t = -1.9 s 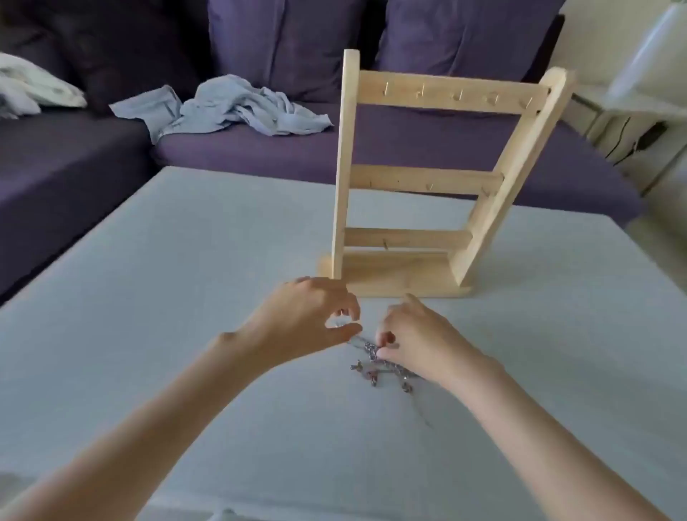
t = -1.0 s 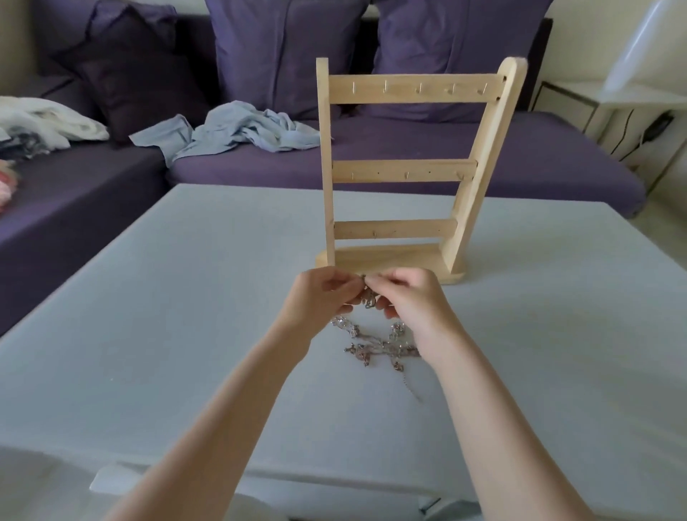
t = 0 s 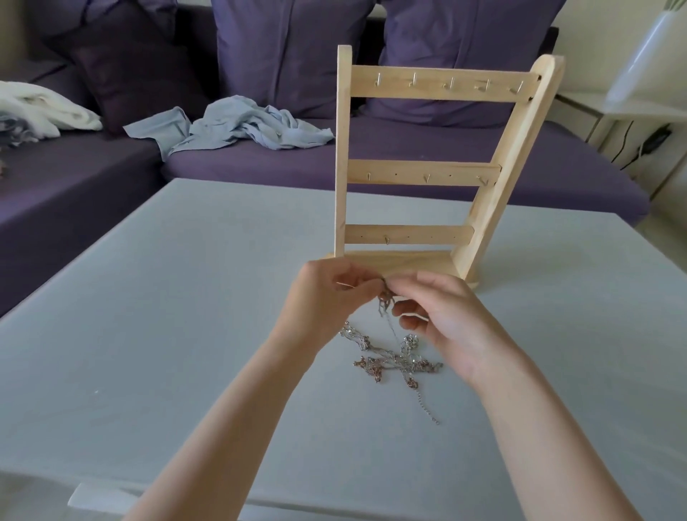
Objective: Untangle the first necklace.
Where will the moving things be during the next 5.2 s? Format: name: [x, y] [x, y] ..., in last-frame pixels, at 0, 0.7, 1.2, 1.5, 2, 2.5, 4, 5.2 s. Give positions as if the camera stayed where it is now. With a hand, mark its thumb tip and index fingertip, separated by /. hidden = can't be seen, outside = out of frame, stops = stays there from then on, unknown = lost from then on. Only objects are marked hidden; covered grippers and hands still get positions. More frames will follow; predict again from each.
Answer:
silver chain necklace with pendant: [384, 299] [387, 307] [392, 312] [382, 314] [396, 317] [398, 299] [389, 303] [389, 300]
left hand: [381, 281]/[387, 282] [389, 291]/[391, 290] [390, 292]/[392, 298] [389, 294]/[376, 279] [398, 298]/[391, 287] [394, 281]/[387, 270] [385, 286]/[378, 278] [387, 279]/[376, 272]
right hand: [383, 283]/[380, 289] [386, 285]/[377, 296] [386, 291]/[385, 300] [385, 293]/[381, 293] [397, 295]/[397, 307] [398, 284]/[399, 294] [385, 283]/[380, 292] [395, 283]/[407, 273]

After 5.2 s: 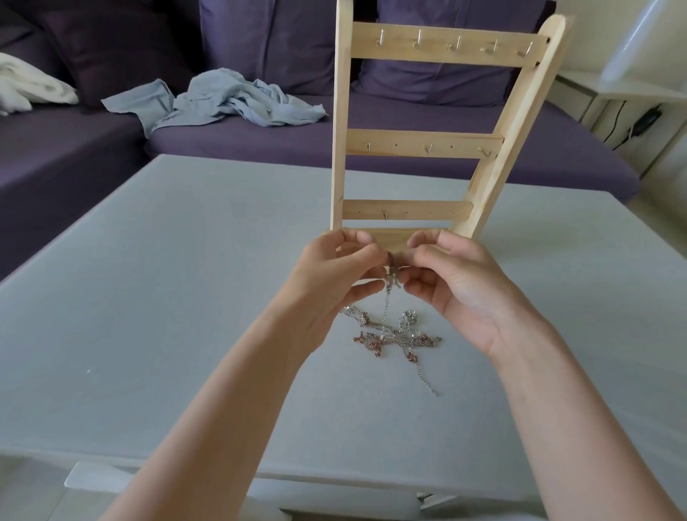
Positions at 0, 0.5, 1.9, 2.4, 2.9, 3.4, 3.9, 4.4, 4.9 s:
silver chain necklace with pendant: [391, 273] [382, 270] [389, 280] [394, 269] [391, 270] [386, 273] [410, 281] [402, 267] [397, 284]
left hand: [389, 252]/[378, 244] [382, 238]/[373, 232] [393, 260]/[388, 256] [396, 253]/[393, 253] [380, 250]/[374, 244] [388, 259]/[370, 241] [408, 291]/[409, 267] [394, 275]/[396, 267] [392, 280]/[398, 283]
right hand: [396, 256]/[410, 245] [383, 270]/[380, 267] [390, 266]/[390, 265] [394, 258]/[397, 260] [390, 258]/[392, 259] [388, 271]/[398, 287] [403, 266]/[412, 281] [414, 243]/[427, 246] [401, 268]/[397, 277]

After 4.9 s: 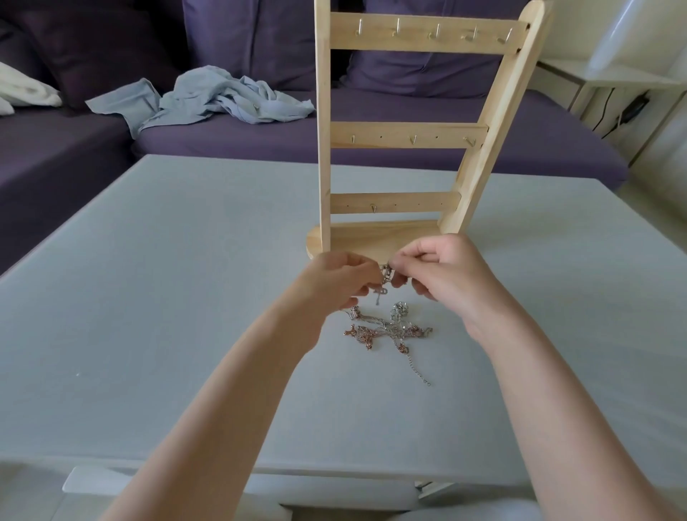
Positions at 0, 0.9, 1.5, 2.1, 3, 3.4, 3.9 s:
silver chain necklace with pendant: [385, 276] [388, 284] [384, 262] [374, 270] [385, 280] [384, 272] [384, 269]
left hand: [380, 273]/[386, 275] [379, 274]/[385, 285] [378, 254]/[380, 258] [365, 247]/[366, 254] [386, 267]/[388, 265] [372, 250]/[375, 257] [370, 249]/[374, 257]
right hand: [390, 260]/[385, 270] [392, 272]/[390, 282] [390, 262]/[386, 261] [378, 278]/[386, 259] [384, 259]/[386, 239] [389, 271]/[388, 243] [400, 266]/[391, 257]

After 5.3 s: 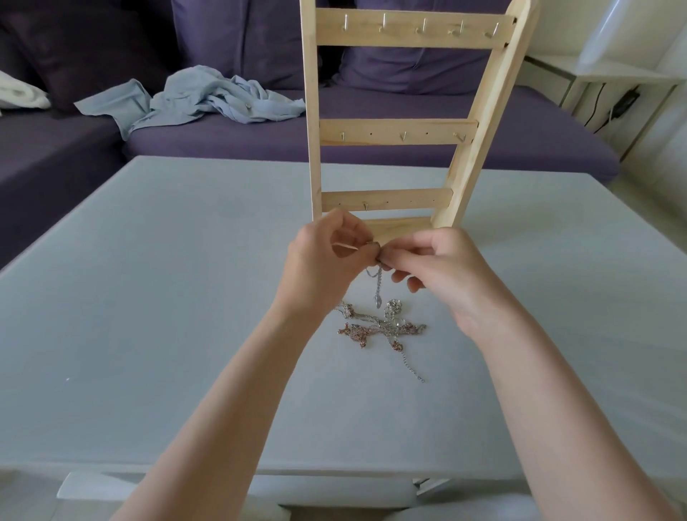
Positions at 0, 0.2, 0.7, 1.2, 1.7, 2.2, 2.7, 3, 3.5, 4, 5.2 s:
silver chain necklace with pendant: [378, 267] [379, 269] [376, 260] [360, 234] [378, 243] [361, 245] [376, 249] [376, 253] [384, 264] [392, 268] [383, 273]
left hand: [375, 247]/[372, 243] [372, 249]/[368, 239] [366, 233]/[366, 228] [341, 219]/[337, 217] [332, 211]/[332, 216] [357, 219]/[354, 215] [373, 216]/[364, 207] [360, 213]/[356, 194] [376, 249]/[389, 247] [381, 251]/[385, 253] [380, 265]/[378, 275]
right hand: [381, 256]/[373, 259] [388, 255]/[378, 260] [376, 246]/[370, 251] [398, 237]/[400, 242] [407, 250]/[417, 267] [387, 270]/[382, 273] [372, 260]/[363, 244] [377, 261]/[371, 260] [384, 256]/[381, 259] [388, 251]/[389, 259] [386, 267]/[379, 243]

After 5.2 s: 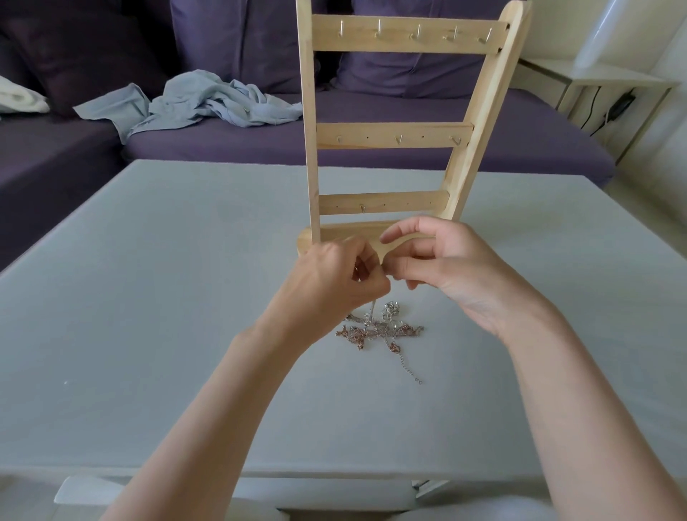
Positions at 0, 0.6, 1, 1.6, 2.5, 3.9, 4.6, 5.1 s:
silver chain necklace with pendant: [380, 275] [372, 295] [385, 277] [370, 287] [370, 293] [372, 272] [372, 289] [375, 278]
left hand: [377, 267]/[375, 277] [380, 260]/[372, 275] [384, 249]/[393, 254] [382, 245]/[375, 247] [374, 245]/[365, 247] [377, 238]/[363, 225] [373, 263]/[363, 234] [370, 256]/[354, 237]
right hand: [382, 269]/[376, 245] [384, 262]/[390, 241] [389, 244]/[410, 228] [378, 245]/[398, 226] [386, 243]/[404, 234] [378, 248]/[396, 228] [374, 263]/[381, 228] [375, 266]/[378, 238]

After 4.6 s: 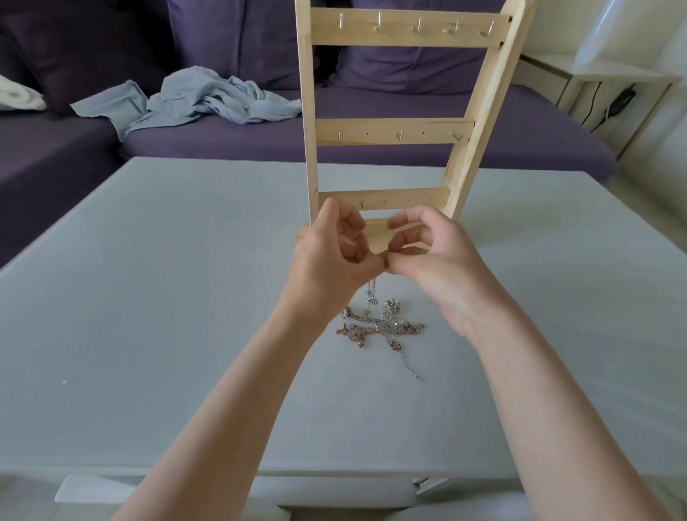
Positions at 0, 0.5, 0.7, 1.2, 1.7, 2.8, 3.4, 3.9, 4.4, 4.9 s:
silver chain necklace with pendant: [372, 287] [375, 276] [371, 277] [370, 269] [386, 269] [389, 280] [377, 277] [382, 272] [379, 289] [378, 281]
left hand: [374, 260]/[363, 231] [370, 254]/[354, 234] [366, 243]/[354, 230] [365, 235]/[356, 230] [374, 252]/[367, 248] [377, 277]/[387, 279] [387, 263]/[378, 249] [346, 228]/[346, 225] [388, 272]/[391, 280] [381, 266]/[379, 266]
right hand: [375, 261]/[381, 225] [375, 264]/[378, 235] [371, 253]/[377, 232] [373, 245]/[371, 251] [390, 251]/[395, 261] [390, 260]/[402, 244] [380, 259]/[396, 242] [389, 262]/[400, 244] [380, 265]/[387, 241] [383, 267]/[376, 246]

